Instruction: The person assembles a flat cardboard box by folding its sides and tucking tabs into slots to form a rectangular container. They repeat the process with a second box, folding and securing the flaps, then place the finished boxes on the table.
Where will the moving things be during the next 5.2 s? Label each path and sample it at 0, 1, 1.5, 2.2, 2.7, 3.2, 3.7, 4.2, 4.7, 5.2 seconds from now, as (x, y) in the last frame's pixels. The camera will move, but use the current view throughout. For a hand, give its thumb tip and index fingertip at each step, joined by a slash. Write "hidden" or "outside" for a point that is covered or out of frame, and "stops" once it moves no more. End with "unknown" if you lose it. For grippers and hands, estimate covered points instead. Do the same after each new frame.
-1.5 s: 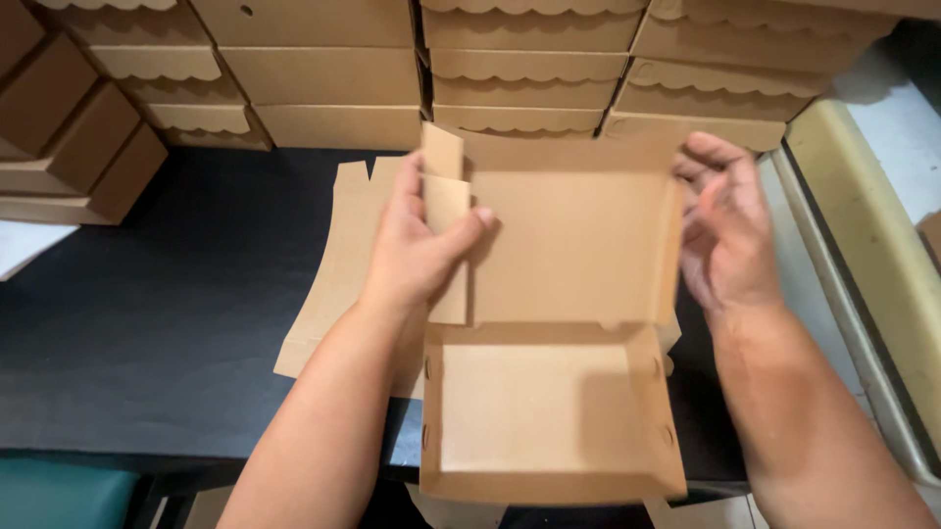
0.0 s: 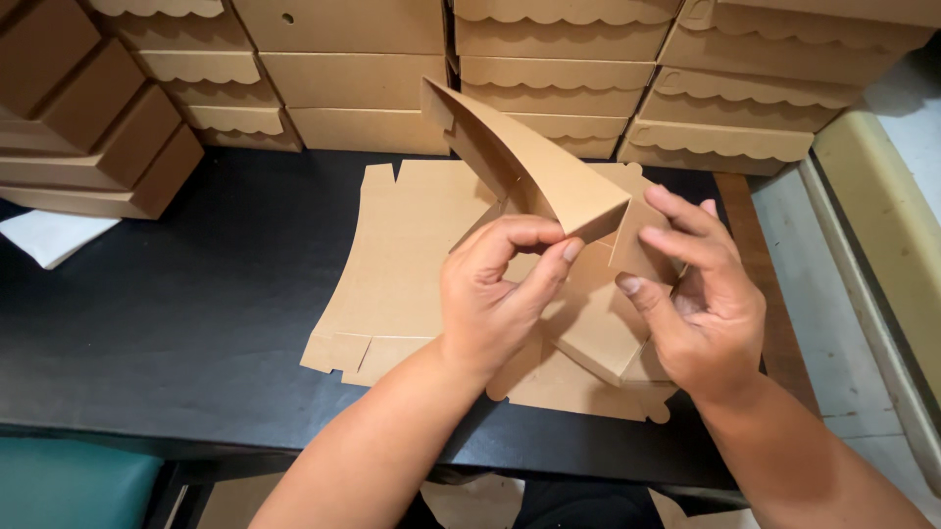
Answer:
brown cardboard box with hinged lid: (566, 250) (560, 242) (552, 242) (551, 243) (548, 248) (551, 248) (550, 248) (553, 247) (551, 248) (537, 235)
left hand: (572, 247)/(560, 235) (615, 274)/(591, 271) (628, 292)/(597, 288) (628, 291)/(617, 275) (627, 294)/(621, 269) (632, 299)/(622, 284) (632, 299)/(616, 292) (631, 303)/(618, 295) (629, 296)/(618, 285) (647, 279)/(630, 270)
right hand: (622, 279)/(654, 232) (658, 272)/(658, 262) (657, 275)/(662, 266) (657, 273)/(662, 271) (650, 277)/(656, 275) (655, 276)/(665, 270) (652, 272)/(663, 270) (660, 273)/(668, 277) (648, 268)/(668, 259) (670, 253)/(688, 250)

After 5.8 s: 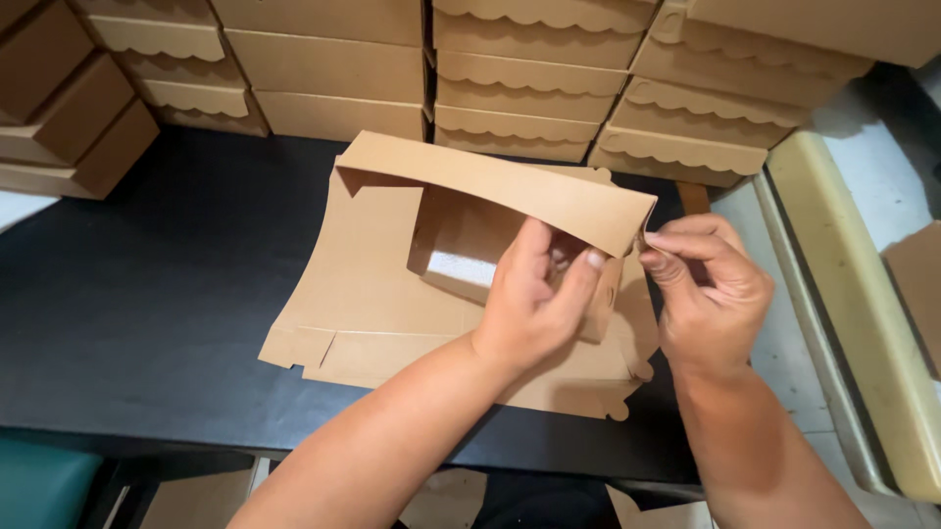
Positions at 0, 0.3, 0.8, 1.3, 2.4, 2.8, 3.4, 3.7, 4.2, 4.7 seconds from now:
brown cardboard box with hinged lid: (507, 223) (496, 230) (500, 228) (492, 233) (605, 267) (528, 183) (540, 252) (550, 241) (576, 203) (580, 217)
left hand: (603, 260)/(601, 227) (610, 262)/(616, 248) (611, 256)/(615, 236) (603, 253)/(621, 237) (528, 217)/(513, 129) (416, 160)/(392, 112) (432, 153)/(439, 120) (473, 161)/(453, 124) (506, 185)/(490, 164) (500, 173)/(503, 177)
right hand: (643, 247)/(649, 239) (644, 255)/(648, 255) (634, 259)/(648, 254) (601, 288)/(649, 243) (737, 173)/(747, 192) (701, 188)/(719, 174) (660, 216)/(630, 195) (648, 222)/(628, 195) (689, 209)/(669, 172) (748, 206)/(686, 147)

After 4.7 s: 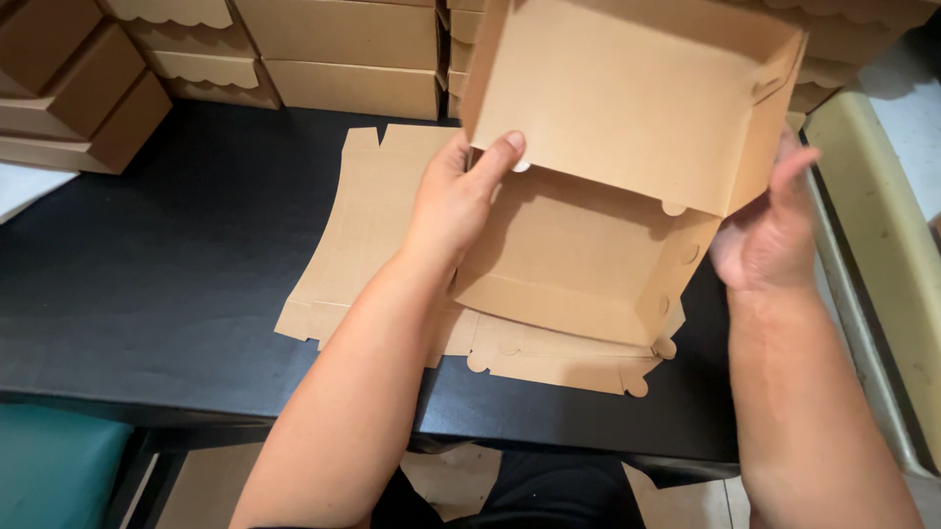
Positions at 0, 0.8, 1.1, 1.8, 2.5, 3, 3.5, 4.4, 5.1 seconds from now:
brown cardboard box with hinged lid: (603, 184) (597, 177) (604, 181) (592, 215) (618, 220) (640, 211) (652, 216) (666, 212) (682, 211)
left hand: (517, 137)/(519, 143) (522, 149)/(509, 122) (464, 117)/(452, 61) (568, 195)/(552, 97) (572, 205)/(589, 157) (592, 194)/(591, 162) (594, 192)/(588, 178) (596, 194)/(581, 192) (601, 197)/(583, 194)
right hand: (794, 164)/(721, 104) (729, 152)/(716, 116) (713, 152)/(704, 117) (660, 185)/(681, 130) (635, 192)/(650, 174) (639, 195)/(649, 200) (625, 194)/(641, 187) (609, 208)/(615, 210) (623, 208)/(623, 204)

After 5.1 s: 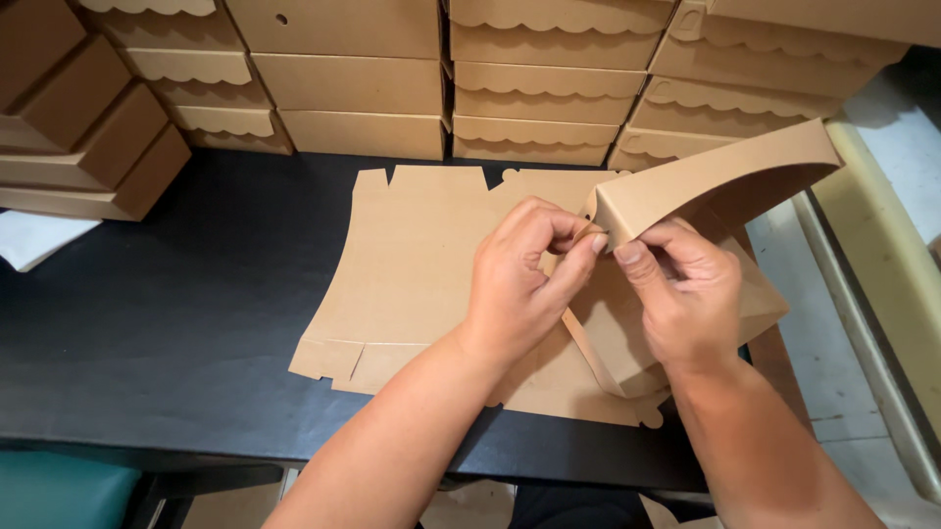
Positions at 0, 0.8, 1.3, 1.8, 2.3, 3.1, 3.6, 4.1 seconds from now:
brown cardboard box with hinged lid: (676, 250) (673, 264) (685, 269) (691, 264) (680, 259) (676, 251) (676, 250) (607, 254)
left hand: (599, 239)/(583, 237) (605, 245)/(589, 243) (613, 260)/(595, 243) (621, 283)/(592, 250) (602, 259)/(604, 194) (608, 256)/(599, 187) (611, 293)/(597, 184) (500, 226)/(486, 122)
right hand: (621, 247)/(622, 243) (623, 251)/(624, 230) (631, 254)/(645, 230) (623, 261)/(633, 240) (615, 252)/(604, 222) (634, 254)/(625, 229) (605, 257)/(620, 246) (817, 145)/(786, 145)

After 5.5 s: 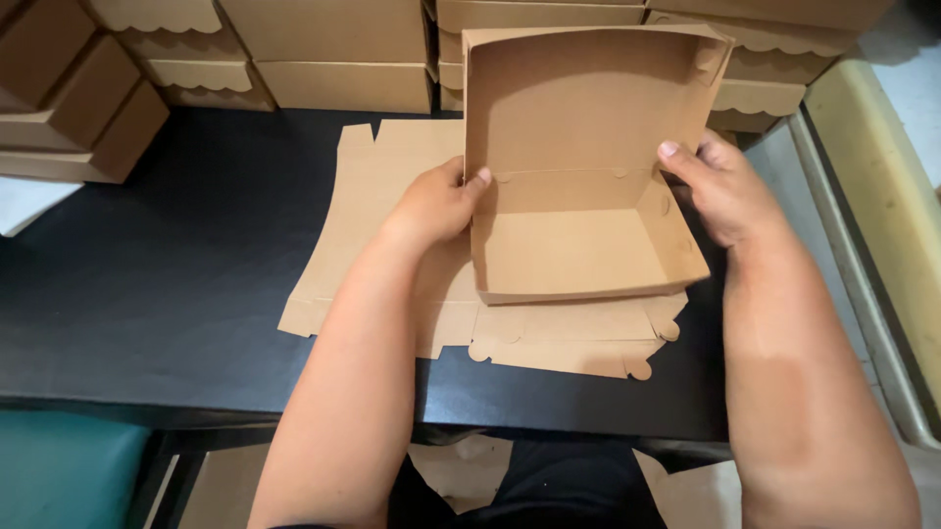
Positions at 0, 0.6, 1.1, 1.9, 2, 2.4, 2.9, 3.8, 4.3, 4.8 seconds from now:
brown cardboard box with hinged lid: (581, 176) (594, 156) (585, 157) (579, 151) (580, 151) (579, 185) (584, 178) (584, 186) (590, 196) (566, 170)
left hand: (489, 173)/(481, 163) (497, 128)/(509, 135) (496, 125)/(504, 140) (458, 149)/(474, 121) (459, 155)/(476, 128) (460, 187)/(472, 145) (455, 189)/(471, 139) (458, 190)/(486, 135) (480, 271)/(480, 154) (490, 165)/(454, 116)
right hand: (666, 145)/(656, 130) (711, 121)/(737, 82) (712, 113)/(718, 92) (688, 163)/(693, 115) (682, 174)/(685, 117) (676, 189)/(675, 147) (731, 125)/(691, 109) (683, 187)/(680, 141) (689, 191)/(676, 155) (658, 224)/(654, 151)

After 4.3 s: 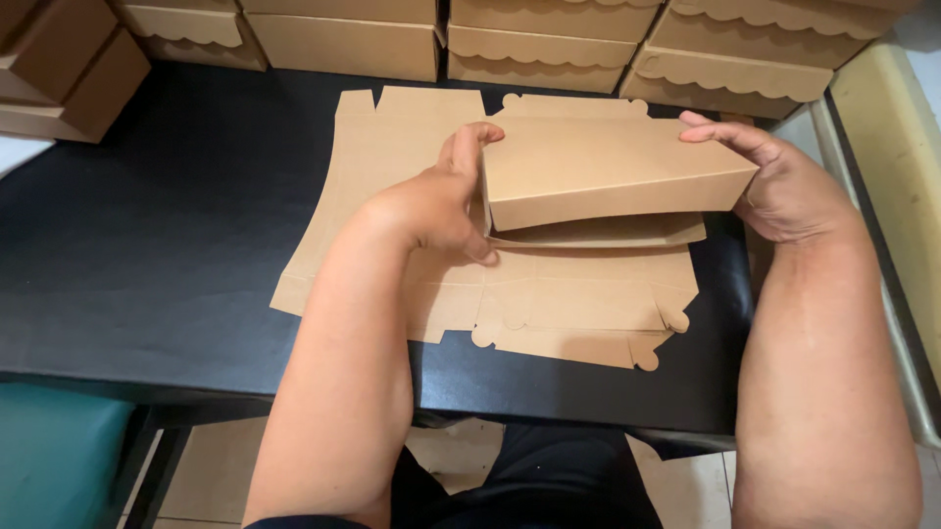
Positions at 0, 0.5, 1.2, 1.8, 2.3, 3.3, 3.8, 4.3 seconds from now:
brown cardboard box with hinged lid: (606, 179) (582, 151) (585, 142) (559, 120) (567, 103) (556, 109) (546, 104) (543, 106)
left hand: (487, 253)/(492, 129) (503, 141)/(466, 86) (498, 122)/(481, 93) (463, 85)/(461, 107) (601, 198)/(544, 74) (599, 194)/(578, 136) (607, 190)/(605, 167) (603, 193)/(596, 184)
right hand: (709, 179)/(699, 141) (674, 212)/(677, 135) (673, 193)/(680, 121) (635, 202)/(646, 123) (606, 202)/(632, 108) (593, 204)/(619, 102) (614, 197)/(627, 100) (624, 186)/(629, 111)

